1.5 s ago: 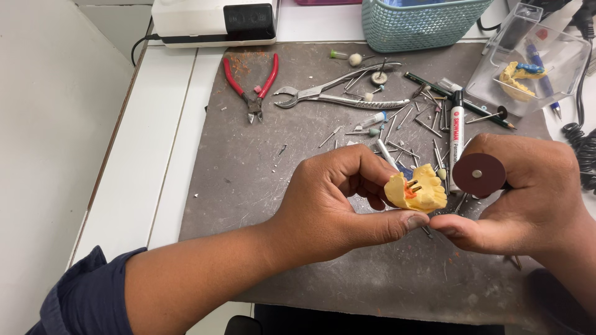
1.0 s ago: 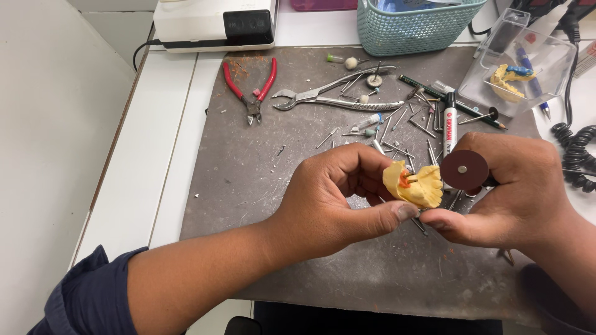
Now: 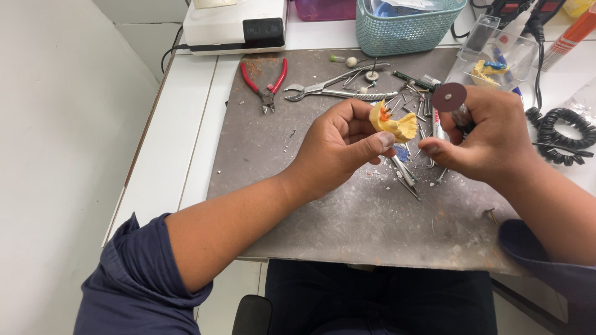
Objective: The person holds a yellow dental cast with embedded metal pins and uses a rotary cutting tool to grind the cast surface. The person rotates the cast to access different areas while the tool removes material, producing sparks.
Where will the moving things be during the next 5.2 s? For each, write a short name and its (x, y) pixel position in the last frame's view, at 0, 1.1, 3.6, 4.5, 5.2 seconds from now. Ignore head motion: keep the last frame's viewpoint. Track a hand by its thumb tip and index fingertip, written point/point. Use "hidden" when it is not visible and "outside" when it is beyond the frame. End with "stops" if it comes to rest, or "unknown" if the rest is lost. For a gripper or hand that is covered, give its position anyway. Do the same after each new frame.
yellow dental cast with metal pins: (393, 124) (400, 132) (413, 111) (402, 134) (399, 132)
rotary handpiece with brown cutting disc: (455, 107) (467, 97) (481, 90) (467, 101) (457, 87)
left hand: (388, 138)/(385, 122) (387, 141)/(392, 129) outside/(530, 288) (387, 135)/(398, 110) (389, 136)/(397, 121)
right hand: (416, 145)/(455, 136) (413, 162)/(454, 138) (417, 137)/(459, 125) (422, 155)/(456, 147) (452, 102)/(440, 106)

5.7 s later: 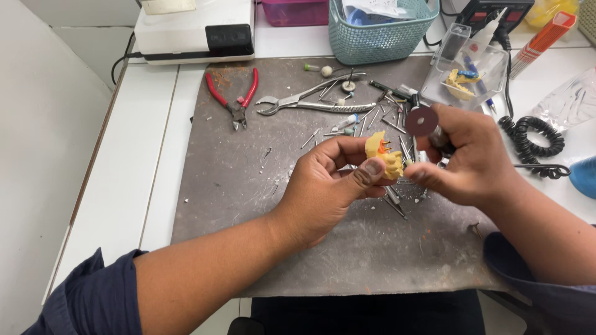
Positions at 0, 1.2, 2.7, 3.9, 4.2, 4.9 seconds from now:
yellow dental cast with metal pins: (385, 157) (396, 169) (402, 173) stops
rotary handpiece with brown cutting disc: (426, 128) (420, 155) (428, 158) stops
left hand: (377, 164)/(381, 151) (384, 173)/(386, 160) (388, 176)/(395, 164) (389, 178)/(387, 162) stops
right hand: (406, 175)/(434, 154) (402, 198)/(427, 167) (408, 208)/(431, 171) stops

